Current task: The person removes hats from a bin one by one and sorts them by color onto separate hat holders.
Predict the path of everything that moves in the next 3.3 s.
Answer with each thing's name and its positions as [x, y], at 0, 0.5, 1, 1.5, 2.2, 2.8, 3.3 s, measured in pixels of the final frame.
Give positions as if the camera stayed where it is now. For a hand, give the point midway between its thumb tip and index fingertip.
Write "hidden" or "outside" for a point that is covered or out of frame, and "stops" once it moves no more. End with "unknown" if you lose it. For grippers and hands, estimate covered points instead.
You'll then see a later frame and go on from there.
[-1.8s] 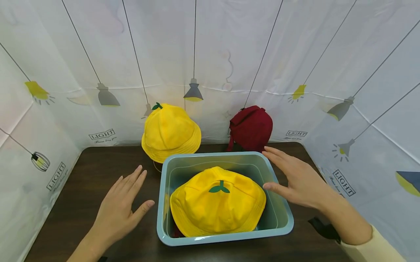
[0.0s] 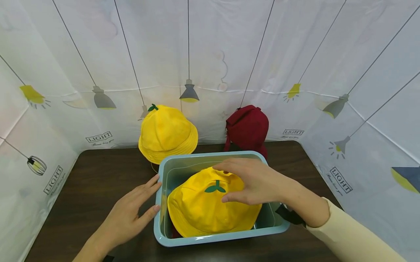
yellow bucket hat with green sprout: [214, 204] [214, 204] [214, 203] [215, 199] [218, 185] [216, 168] [205, 140]
right hand: [222, 183] [220, 182] [222, 181] [225, 173] [226, 155] [225, 135] [210, 103]

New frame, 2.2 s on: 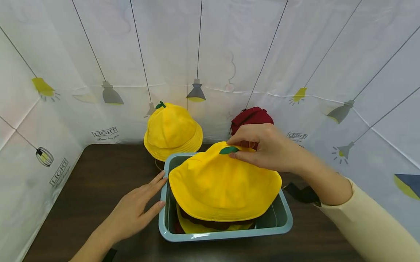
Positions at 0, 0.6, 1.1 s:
yellow bucket hat with green sprout: [224, 183] [224, 166] [214, 139]
right hand: [234, 154] [233, 134] [220, 102]

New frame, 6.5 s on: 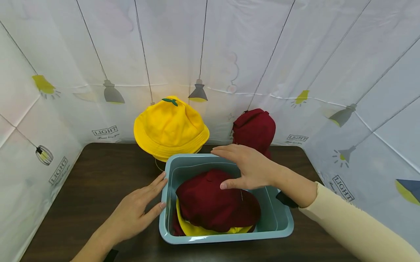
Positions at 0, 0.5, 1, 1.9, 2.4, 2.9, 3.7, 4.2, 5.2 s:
dark red baseball cap: [215, 202] [215, 202] [215, 202] [216, 202] [217, 201] [217, 200] [217, 196] [216, 193] [228, 172]
right hand: [221, 168] [220, 182] [219, 187] [221, 186] [221, 183] [222, 182] [226, 178] [231, 173] [248, 150]

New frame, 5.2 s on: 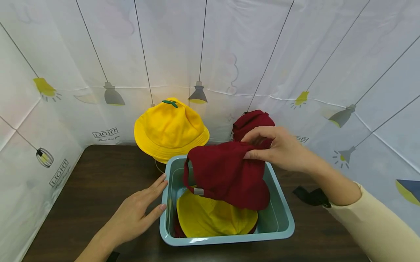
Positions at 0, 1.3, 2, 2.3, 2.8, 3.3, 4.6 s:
dark red baseball cap: [228, 173] [261, 124] [275, 110] [274, 113] [270, 120] [262, 127] [253, 131]
right hand: [248, 151] [290, 101] [300, 91] [297, 93] [289, 100] [281, 107] [266, 112]

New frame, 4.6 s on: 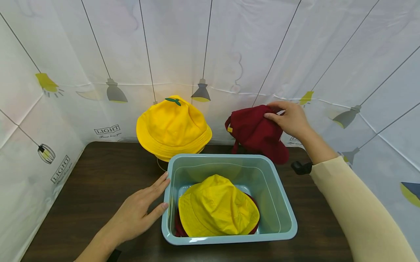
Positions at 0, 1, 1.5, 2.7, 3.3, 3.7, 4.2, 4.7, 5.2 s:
right hand: [270, 111] [268, 113] [272, 115] [266, 129] [252, 147] [245, 158] [238, 173] [233, 180] [234, 187]

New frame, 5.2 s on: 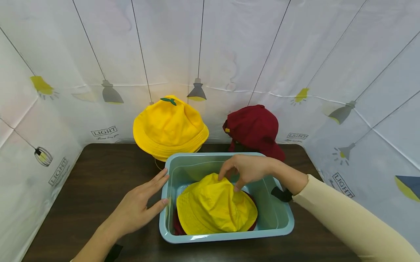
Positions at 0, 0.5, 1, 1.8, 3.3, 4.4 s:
plain yellow bucket hat: [216, 206] [216, 206] [217, 206] [219, 202] [223, 179] [210, 131]
right hand: [231, 185] [232, 187] [233, 185] [236, 175] [243, 143] [232, 88]

